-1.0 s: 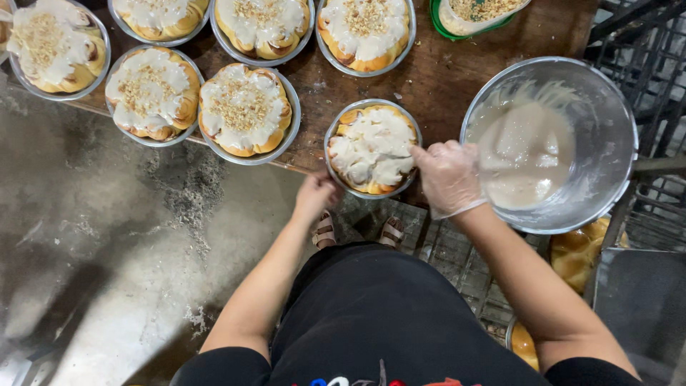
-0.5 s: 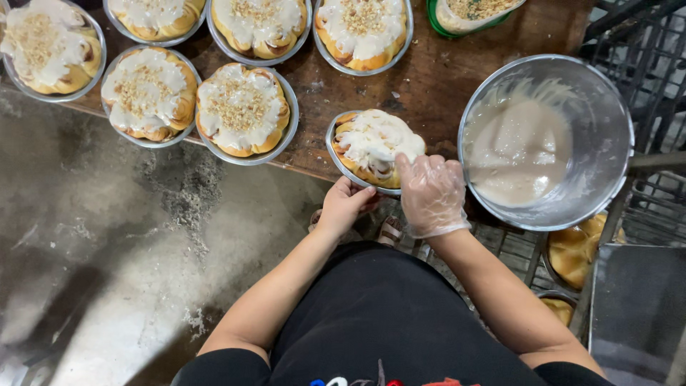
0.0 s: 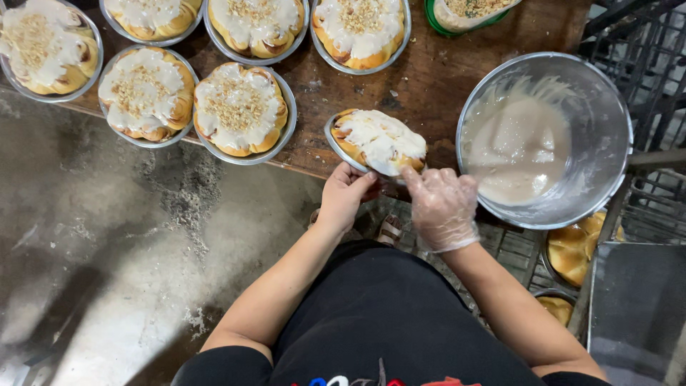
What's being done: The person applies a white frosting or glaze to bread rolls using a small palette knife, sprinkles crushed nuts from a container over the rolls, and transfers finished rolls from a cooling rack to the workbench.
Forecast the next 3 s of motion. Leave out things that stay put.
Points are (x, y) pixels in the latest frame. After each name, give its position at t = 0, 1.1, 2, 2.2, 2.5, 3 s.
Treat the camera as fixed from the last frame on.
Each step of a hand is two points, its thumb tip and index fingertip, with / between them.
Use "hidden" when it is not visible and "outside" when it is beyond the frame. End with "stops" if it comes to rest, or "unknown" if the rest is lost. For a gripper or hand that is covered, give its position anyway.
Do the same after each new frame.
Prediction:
frosted bread roll in round metal pan: (376, 145) (362, 144) (360, 141) (361, 142) (359, 144) (346, 149)
small metal spreading utensil: (388, 167) (473, 164) (376, 157) (366, 139) (385, 153) (468, 142)
left hand: (371, 174)/(370, 172) (340, 192)/(341, 183) (360, 168)/(360, 161) (360, 171)/(361, 160) (349, 167)/(348, 158) (307, 155)/(311, 146)
right hand: (422, 186)/(407, 166) (494, 181)/(485, 171) (411, 168)/(396, 154) (402, 142)/(389, 134) (418, 153)/(405, 152) (499, 156)/(482, 149)

